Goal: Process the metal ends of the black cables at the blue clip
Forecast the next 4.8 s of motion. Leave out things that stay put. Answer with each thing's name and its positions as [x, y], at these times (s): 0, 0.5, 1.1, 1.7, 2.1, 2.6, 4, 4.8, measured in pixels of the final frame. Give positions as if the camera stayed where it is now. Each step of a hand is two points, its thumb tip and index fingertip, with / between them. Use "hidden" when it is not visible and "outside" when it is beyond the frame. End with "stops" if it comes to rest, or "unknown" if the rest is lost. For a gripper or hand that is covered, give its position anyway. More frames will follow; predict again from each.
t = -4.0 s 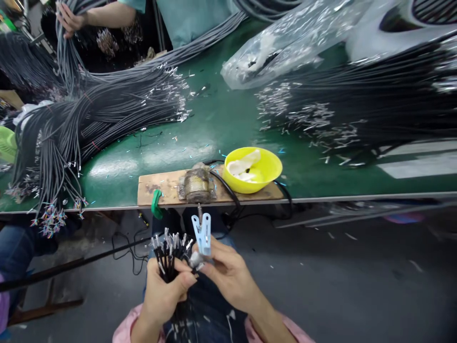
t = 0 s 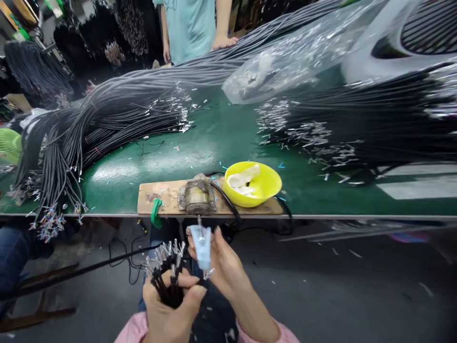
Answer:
bundle of black cables: [171, 288] [177, 298] [173, 290] [171, 288] [168, 290] [168, 281] [172, 290] [169, 291]
left hand: [198, 286]/[198, 288] [200, 291]/[207, 309] [192, 283]/[196, 300] [194, 286]/[197, 292] [203, 292]/[201, 296] [198, 276]/[199, 285] [188, 279]/[191, 300] [204, 295]/[199, 299]
right hand: [214, 225]/[191, 230] [190, 277]/[189, 280] [200, 271]/[187, 275] [195, 281]/[197, 291] [199, 250]/[202, 262] [196, 223]/[200, 244] [200, 272]/[192, 288] [205, 279]/[199, 288]

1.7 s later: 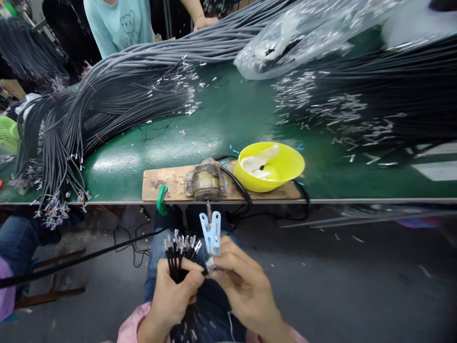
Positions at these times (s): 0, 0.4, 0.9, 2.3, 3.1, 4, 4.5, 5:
left hand: [201, 270]/[204, 276] [211, 276]/[208, 279] [205, 261]/[207, 269] [195, 264]/[197, 283] [212, 279]/[205, 282] [208, 273]/[206, 279] [189, 249]/[193, 246] [199, 269]/[202, 275]
right hand: [203, 266]/[205, 275] [208, 235]/[210, 247] [206, 209]/[209, 230] [208, 257]/[199, 272] [214, 264]/[207, 272] [230, 213]/[226, 235] [221, 247]/[232, 275] [196, 252]/[195, 267]

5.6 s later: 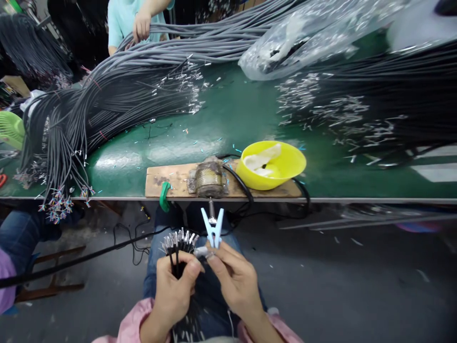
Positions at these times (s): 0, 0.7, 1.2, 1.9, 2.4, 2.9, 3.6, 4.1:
bundle of black cables: [178, 268] [181, 268] [180, 266] [178, 267] [175, 259] [176, 263] [182, 278] [186, 280]
left hand: [197, 259]/[201, 273] [197, 261]/[202, 275] [193, 255]/[199, 271] [209, 273]/[203, 274] [209, 256]/[206, 260] [208, 263]/[205, 263] [200, 271]/[203, 283] [209, 280]/[218, 301]
right hand: [207, 251]/[195, 263] [207, 255]/[208, 269] [205, 252]/[204, 264] [212, 257]/[209, 265] [203, 207]/[212, 221] [238, 216]/[236, 244] [212, 258]/[207, 271] [210, 259]/[214, 276]

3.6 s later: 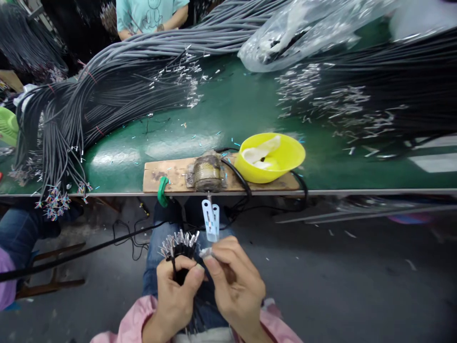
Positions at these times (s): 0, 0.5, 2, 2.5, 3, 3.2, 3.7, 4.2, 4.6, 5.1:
bundle of black cables: [181, 272] [184, 273] [179, 258] [178, 265] [184, 266] [176, 267] [181, 268] [180, 264] [174, 261] [175, 262]
left hand: [198, 264]/[201, 276] [207, 273]/[216, 293] [208, 254]/[212, 262] [207, 269]/[211, 271] [196, 265]/[215, 267] [199, 267]/[201, 265] [200, 261]/[210, 293] [197, 260]/[203, 265] [195, 255]/[201, 263] [200, 260]/[203, 264]
right hand: [210, 252]/[205, 264] [208, 252]/[212, 268] [206, 198]/[207, 216] [230, 209]/[221, 227] [199, 256]/[197, 264] [206, 249]/[201, 262] [208, 248]/[203, 247] [210, 255]/[203, 261] [207, 248]/[200, 252] [212, 233]/[216, 242]

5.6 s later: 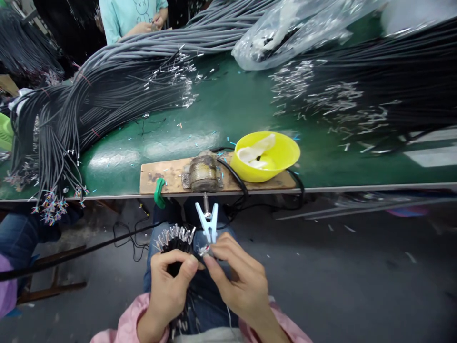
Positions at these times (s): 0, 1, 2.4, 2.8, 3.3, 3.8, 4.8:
bundle of black cables: [175, 265] [172, 258] [185, 262] [201, 261] [216, 286] [186, 268] [177, 259]
left hand: [195, 255]/[206, 272] [202, 258]/[204, 262] [195, 255]/[201, 247] [206, 282]/[200, 245] [234, 300]/[229, 296] [206, 273]/[211, 268] [192, 247]/[195, 264]
right hand: [206, 252]/[203, 263] [208, 203]/[199, 221] [186, 299]/[176, 280] [206, 270]/[196, 267] [217, 288]/[213, 282] [192, 248]/[188, 251] [203, 243]/[198, 248]

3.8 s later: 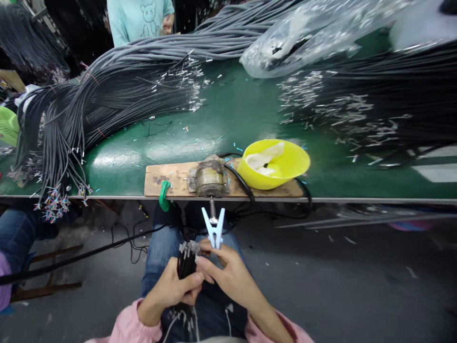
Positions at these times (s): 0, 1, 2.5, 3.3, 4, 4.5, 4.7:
bundle of black cables: [187, 272] [180, 261] [177, 266] [172, 265] [179, 263] [174, 263] [174, 259]
left hand: [206, 277]/[212, 273] [196, 250]/[198, 268] [213, 271]/[209, 272] [206, 262]/[207, 261] [197, 257]/[194, 256] [194, 243]/[184, 257] [185, 241]/[186, 257]
right hand: [194, 251]/[190, 255] [208, 247]/[201, 251] [222, 225]/[218, 240] [229, 230]/[218, 234] [206, 244]/[204, 254] [204, 246]/[206, 261] [205, 249]/[209, 266]

